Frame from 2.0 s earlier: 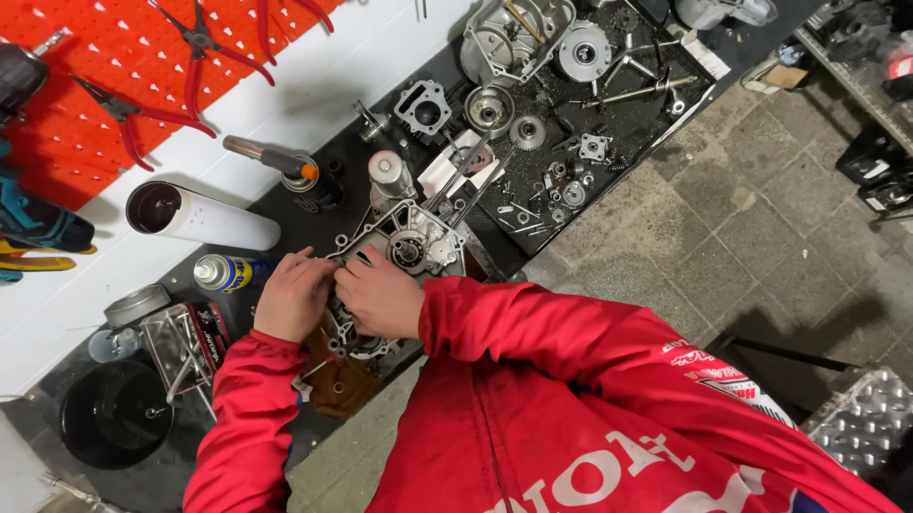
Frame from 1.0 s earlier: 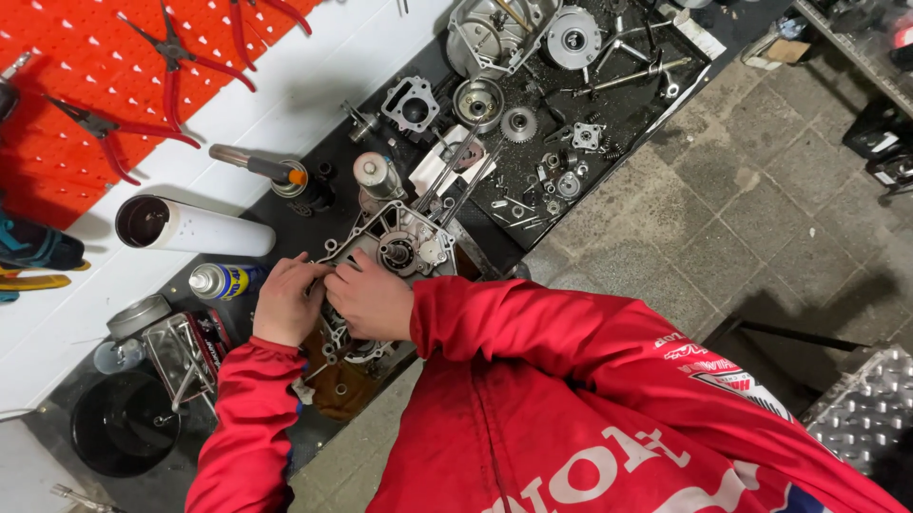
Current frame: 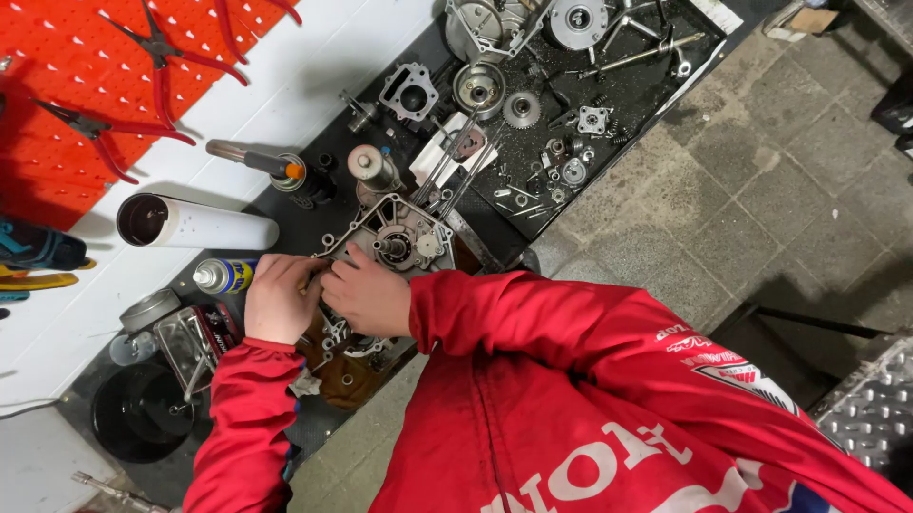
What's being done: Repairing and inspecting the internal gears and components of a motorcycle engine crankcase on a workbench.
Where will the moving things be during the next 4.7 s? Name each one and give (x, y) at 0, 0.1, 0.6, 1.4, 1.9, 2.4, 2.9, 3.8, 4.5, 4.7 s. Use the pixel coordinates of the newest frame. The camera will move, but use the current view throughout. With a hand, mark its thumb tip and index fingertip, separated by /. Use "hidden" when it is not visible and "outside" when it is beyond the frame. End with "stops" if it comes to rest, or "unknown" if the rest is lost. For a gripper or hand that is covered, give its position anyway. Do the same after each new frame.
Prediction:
left hand: (317, 281)/(320, 263) (318, 278)/(318, 264) (322, 272)/(319, 265) (332, 341)/(291, 330) (474, 395)/(461, 407) (543, 443)/(535, 448) (572, 502)/(573, 504) (816, 475)/(827, 467) outside outside
right hand: (348, 312)/(340, 293) (350, 316)/(339, 296) (524, 290)/(522, 280) outside (534, 140)/(524, 133) (550, 287)/(542, 284) (518, 368)/(513, 365) (590, 423)/(589, 409) (527, 291)/(528, 282) (525, 324)/(523, 311)

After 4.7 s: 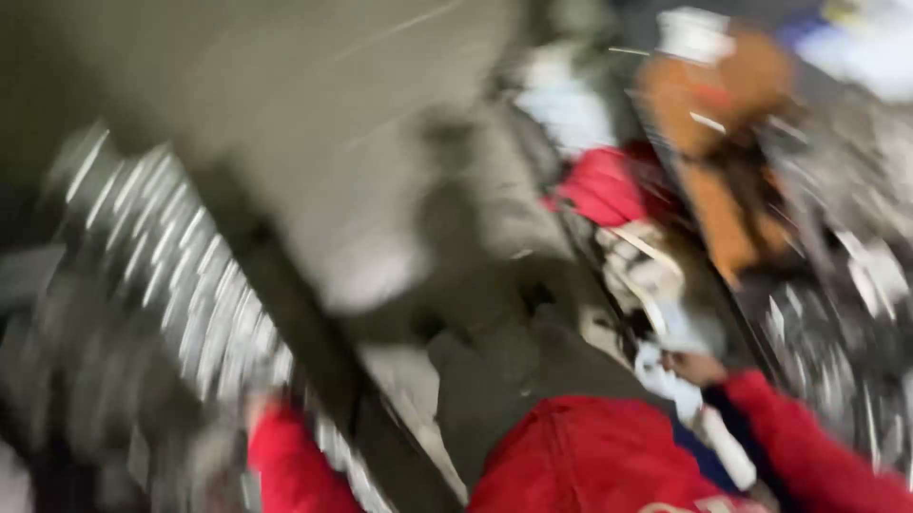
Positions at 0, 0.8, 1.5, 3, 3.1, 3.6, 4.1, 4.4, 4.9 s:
slim black T-handle wrench: hidden (624, 350) outside outside outside hidden hidden hidden hidden
left hand: (371, 286)/(356, 282) (614, 330)/(629, 327) outside outside outside outside outside outside outside
right hand: (662, 361)/(663, 366) outside outside outside outside outside outside outside outside

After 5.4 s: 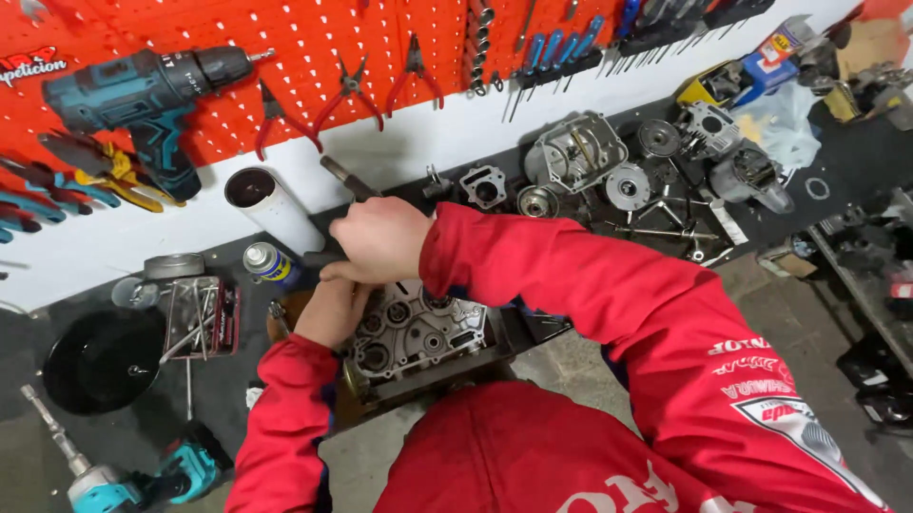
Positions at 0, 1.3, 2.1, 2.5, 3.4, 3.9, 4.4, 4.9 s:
aluminium engine crankcase: (414, 328) (414, 328) (442, 336) (438, 340) (449, 331) (479, 335) (456, 335) (456, 334)
black T-handle socket wrench: hidden (417, 284) (427, 333) (420, 345) (431, 340) (497, 334) (423, 337) (428, 341)
left hand: (371, 285)/(373, 276) (389, 312)/(385, 294) (450, 392)/(433, 402) (437, 386)/(432, 401) (453, 424)/(427, 420) (473, 442)/(444, 428) (391, 361)/(383, 329) (411, 344)/(409, 291)
right hand: (343, 284)/(359, 249) (411, 278)/(378, 286) (475, 388)/(452, 357) (458, 405)/(443, 375) (465, 396)/(432, 372) (491, 364)/(502, 348) (437, 413)/(436, 376) (430, 404)/(424, 358)

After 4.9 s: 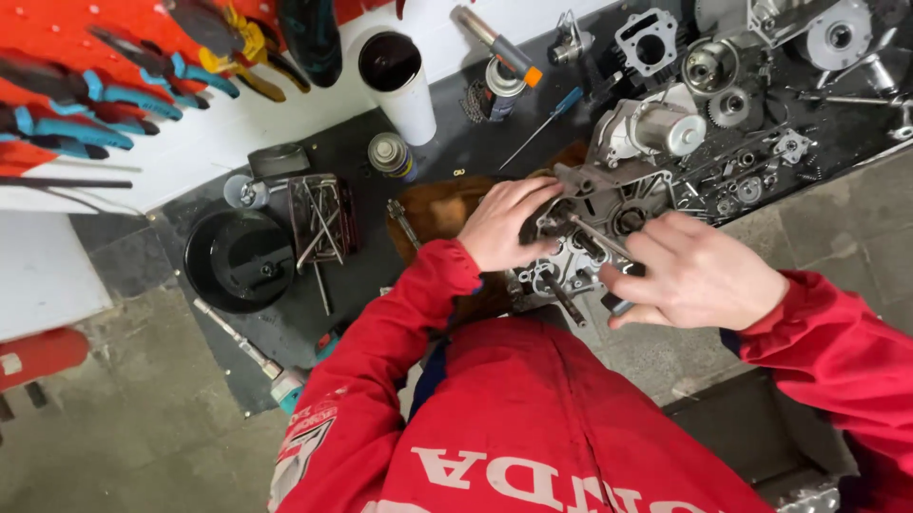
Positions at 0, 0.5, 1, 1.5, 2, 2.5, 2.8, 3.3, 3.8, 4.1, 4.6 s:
aluminium engine crankcase: (588, 228) (589, 223) (592, 223) (597, 222) (590, 226) (580, 235) (578, 233) (577, 233) (568, 238) (562, 248) (558, 247)
black T-handle socket wrench: (613, 252) (595, 242) (598, 237) (604, 247) (595, 246) (589, 259) (586, 259) (576, 259) (579, 259) (578, 266) (573, 267)
left hand: (551, 242)/(554, 181) (532, 271)/(559, 182) (533, 270)/(559, 185) (536, 272)/(555, 185) (529, 270)/(553, 184) (524, 274)/(555, 187) (523, 272)/(551, 184) (524, 272)/(546, 184) (518, 271)/(544, 187) stops
right hand: (613, 321)/(610, 272) (594, 328)/(613, 286) (590, 317)/(618, 281) (563, 313)/(611, 275) (587, 332)/(617, 284) (597, 326)/(621, 285) (571, 304)/(606, 269) (548, 297)/(592, 277) (590, 324)/(619, 279) (597, 300)/(603, 270) (608, 291)/(597, 278)

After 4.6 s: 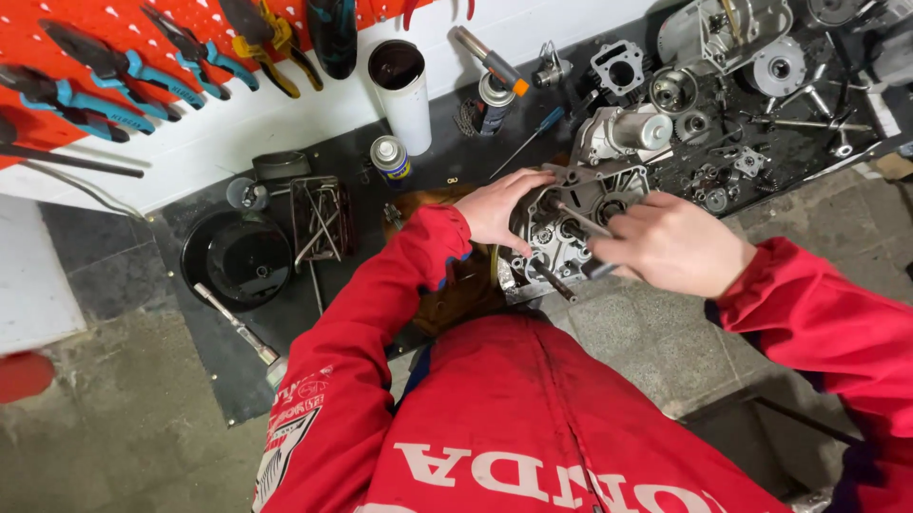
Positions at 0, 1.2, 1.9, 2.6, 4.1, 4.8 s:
aluminium engine crankcase: (573, 228) (590, 224) (589, 229) (593, 229) (583, 220) (597, 215)
black T-handle socket wrench: (596, 231) (437, 210) (430, 224) (430, 224) (429, 222) (632, 263)
left hand: (526, 258)/(553, 178) (435, 239)/(432, 221) (480, 230)/(477, 221) (501, 232)/(490, 222) (437, 243)/(427, 232) (600, 252)/(617, 238)
right hand: (624, 263)/(614, 250) (604, 244)/(605, 241) (603, 248)/(606, 243) (594, 244)/(608, 240) (573, 238)/(598, 234) (659, 278)/(630, 253)

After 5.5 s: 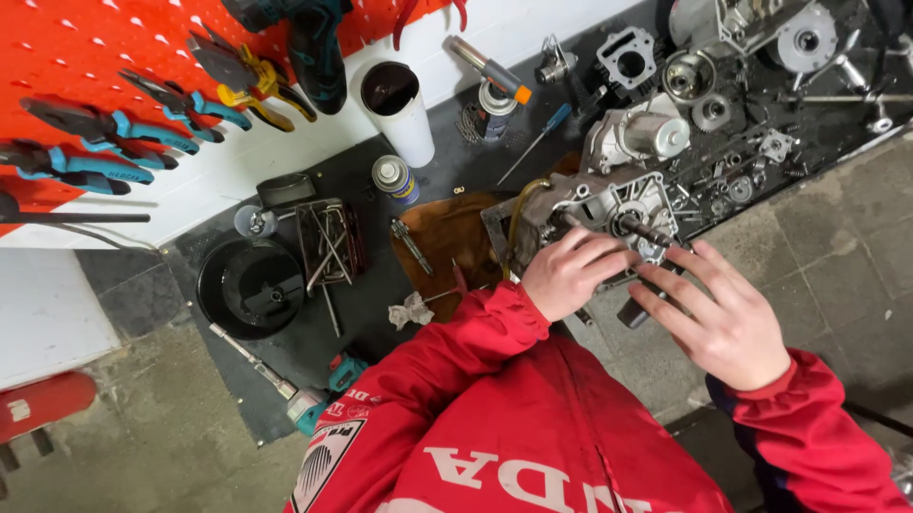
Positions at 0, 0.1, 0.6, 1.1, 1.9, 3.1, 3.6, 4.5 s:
black T-handle socket wrench: (639, 282) (640, 281) (637, 274) (637, 265) (645, 263) (665, 232) (657, 223) (652, 231)
left hand: (603, 269)/(630, 257) (603, 268)/(631, 257) (600, 254)/(625, 238) (599, 252)/(617, 239) (579, 255)/(581, 218) (701, 243)/(680, 198) (682, 246)/(666, 215) (679, 249)/(666, 217)
right hand: (669, 310)/(636, 284) (674, 311)/(639, 282) (653, 294)/(633, 260) (639, 288)/(647, 248) (640, 271)/(659, 218) (615, 245)/(615, 229) (611, 244)/(607, 235) (607, 246)/(595, 228)

